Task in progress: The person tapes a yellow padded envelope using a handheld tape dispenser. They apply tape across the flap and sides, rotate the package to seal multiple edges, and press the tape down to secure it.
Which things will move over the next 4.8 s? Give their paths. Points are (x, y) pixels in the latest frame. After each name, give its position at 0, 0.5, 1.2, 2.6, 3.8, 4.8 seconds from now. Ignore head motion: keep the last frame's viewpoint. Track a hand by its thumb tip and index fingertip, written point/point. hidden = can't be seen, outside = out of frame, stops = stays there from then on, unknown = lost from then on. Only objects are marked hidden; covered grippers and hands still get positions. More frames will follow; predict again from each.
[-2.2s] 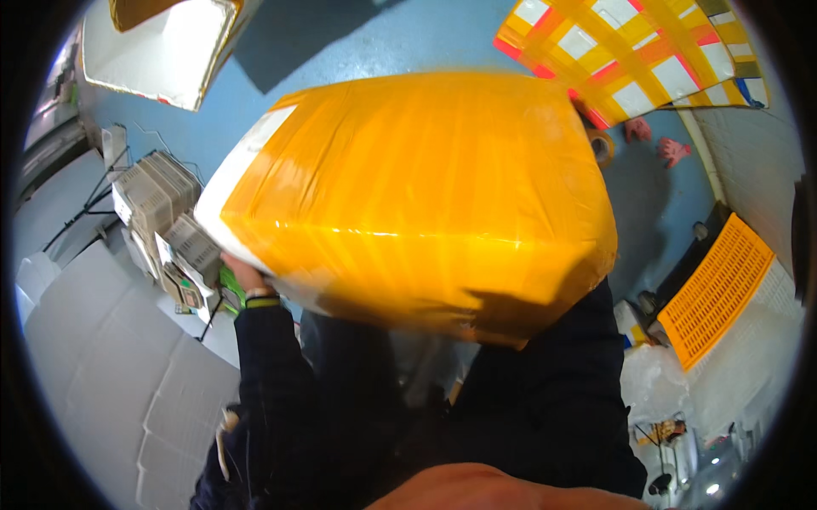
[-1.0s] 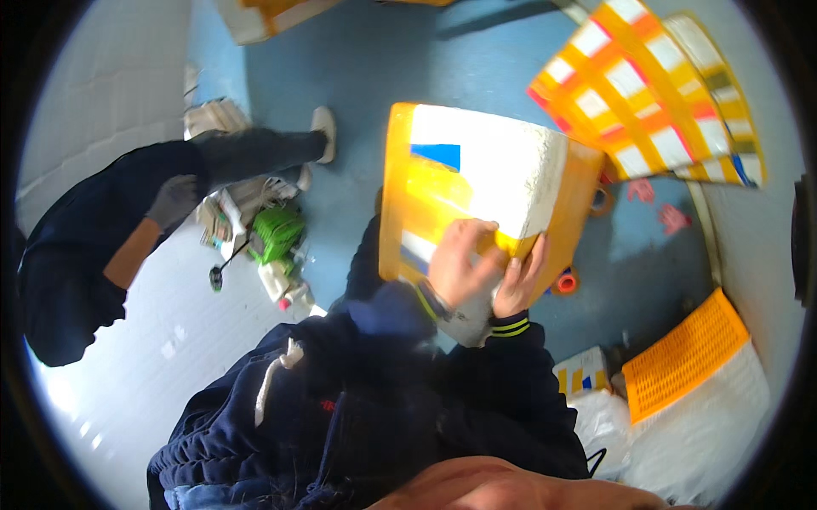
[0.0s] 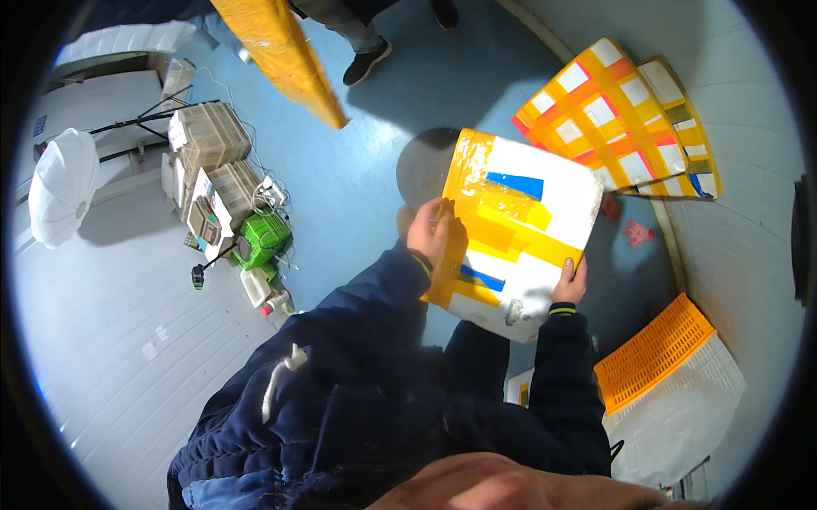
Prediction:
white foam box wrapped in yellow tape: (511, 233) (515, 240) (491, 257) (392, 226) (392, 204) (459, 185)
left hand: (445, 219)/(441, 202) (514, 154)/(506, 136) (467, 272)/(455, 256) (330, 251)/(323, 247) (327, 155)/(315, 153) (400, 102)/(390, 101)
right hand: (569, 261)/(580, 252) (574, 263)/(581, 265) (562, 319)/(565, 310) (384, 187)/(393, 172) (484, 233)/(491, 232) (543, 236)/(543, 241)

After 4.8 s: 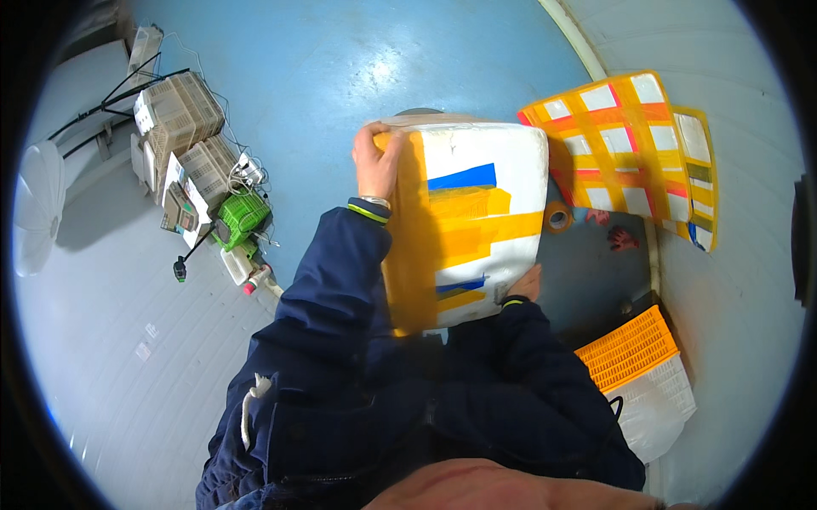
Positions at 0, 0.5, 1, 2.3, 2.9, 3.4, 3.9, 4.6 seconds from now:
white foam box wrapped in yellow tape: (460, 219) (435, 208) (391, 173) (368, 170) (382, 193) (356, 147) (339, 148) (343, 145)
left hand: (402, 134)/(389, 127) (395, 133)/(389, 114) (384, 155)/(387, 134) (272, 138)/(273, 131) (306, 144)/(304, 134) (263, 136)/(261, 127) (227, 146)/(231, 138) (233, 148)/(236, 140)
right hand: (535, 265)/(534, 263) (463, 276)/(464, 271) (466, 201)/(490, 187) (448, 231)/(461, 220) (441, 275)/(459, 272) (510, 297)/(517, 293) (516, 277)/(519, 269) (515, 285)/(520, 278)

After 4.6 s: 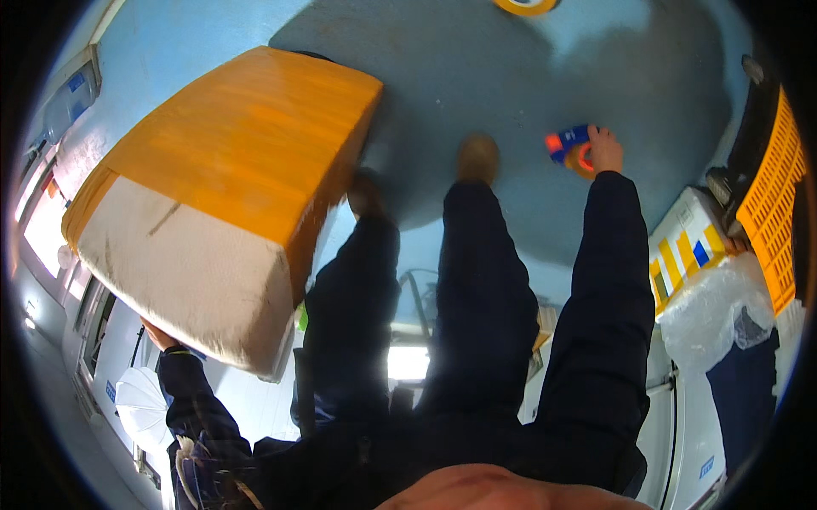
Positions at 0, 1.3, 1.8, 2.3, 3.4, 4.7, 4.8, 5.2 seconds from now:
white foam box wrapped in yellow tape: (223, 204) (153, 347) stops
blue and orange tape dispenser: (572, 148) outside outside outside (403, 490) (193, 342) (190, 333) (394, 395)

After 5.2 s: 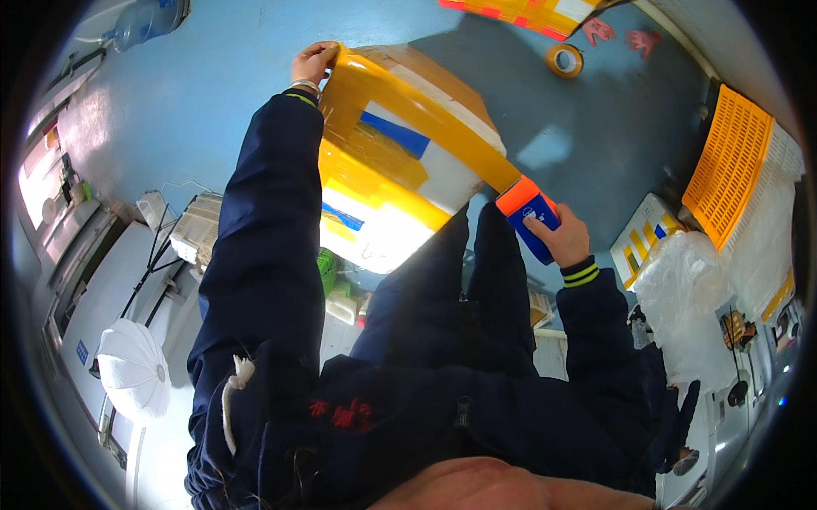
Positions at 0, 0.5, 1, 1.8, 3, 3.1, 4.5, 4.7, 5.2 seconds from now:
blue and orange tape dispenser: (531, 217) (546, 229) (528, 182) (524, 249) (506, 202) (512, 199) (506, 210) (526, 222) (454, 238)
left hand: (335, 44)/(337, 45) (328, 43)/(330, 45) (339, 42)/(339, 45) (491, 204)/(496, 203) (322, 61)/(319, 54) (328, 62)/(325, 54) (321, 88)/(310, 86) (349, 105)/(336, 89) (424, 207)/(433, 202)
right hand: (527, 217)/(547, 210) (546, 232)/(566, 222) (508, 180)/(537, 180) (528, 277)/(537, 246) (503, 201)/(528, 198) (509, 196)/(533, 198) (503, 207)/(526, 212) (523, 224)/(538, 227) (458, 254)/(473, 229)

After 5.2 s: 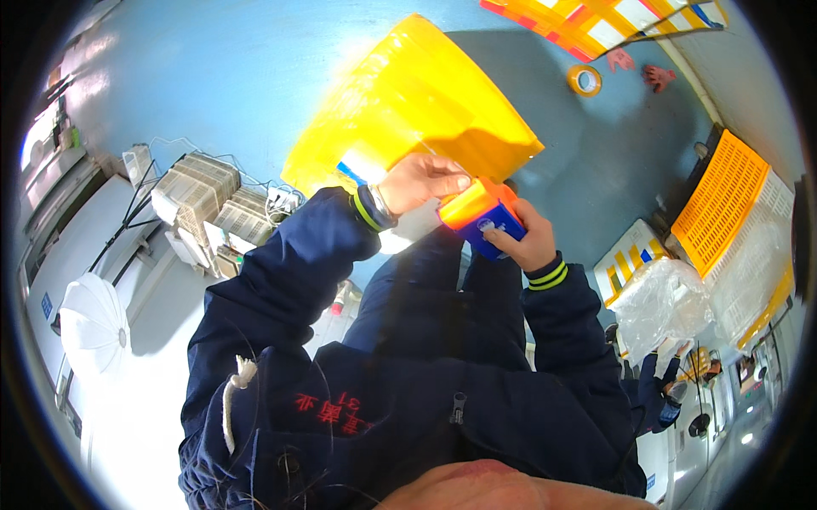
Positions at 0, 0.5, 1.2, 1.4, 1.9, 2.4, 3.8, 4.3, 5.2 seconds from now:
blue and orange tape dispenser: (483, 218) (427, 181) (513, 239) (500, 260) (408, 188) (494, 229) (386, 190) (471, 231) (399, 259)
left hand: (464, 180)/(469, 178) (343, 76)/(347, 78) (383, 108)/(378, 95) (478, 232)/(484, 225) (322, 76)/(326, 77) (335, 79)/(316, 61) (318, 90)/(319, 92) (321, 94)/(316, 84) (352, 189)/(359, 187)
right hand: (487, 234)/(502, 212) (430, 188)/(460, 176) (515, 249)/(525, 242) (504, 272)/(514, 252) (410, 195)/(440, 189) (491, 221)/(507, 232) (387, 200)/(418, 191) (472, 225)/(491, 232) (405, 266)/(427, 254)

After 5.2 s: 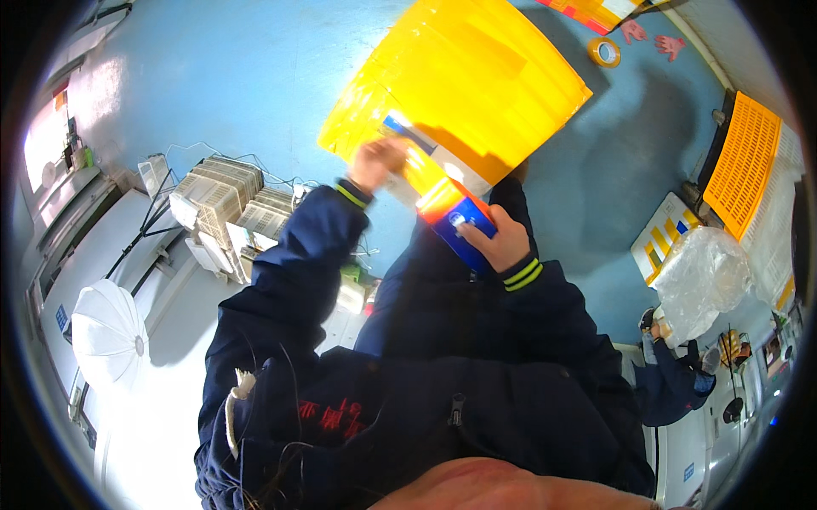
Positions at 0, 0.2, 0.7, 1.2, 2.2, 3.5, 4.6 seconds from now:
blue and orange tape dispenser: (457, 222) (437, 180) (507, 210) (517, 215) (524, 243) (504, 217) (453, 251)
left hand: (399, 151)/(406, 148) (340, 83)/(343, 84) (345, 80)/(340, 77) (469, 187)/(468, 151) (498, 210)/(507, 208) (343, 95)/(348, 97) (400, 221)/(406, 216)
right hand: (466, 227)/(485, 216) (440, 188)/(467, 180) (505, 206)/(525, 208) (516, 210)/(531, 219) (532, 265)/(538, 244) (500, 216)/(522, 214) (460, 268)/(473, 238)

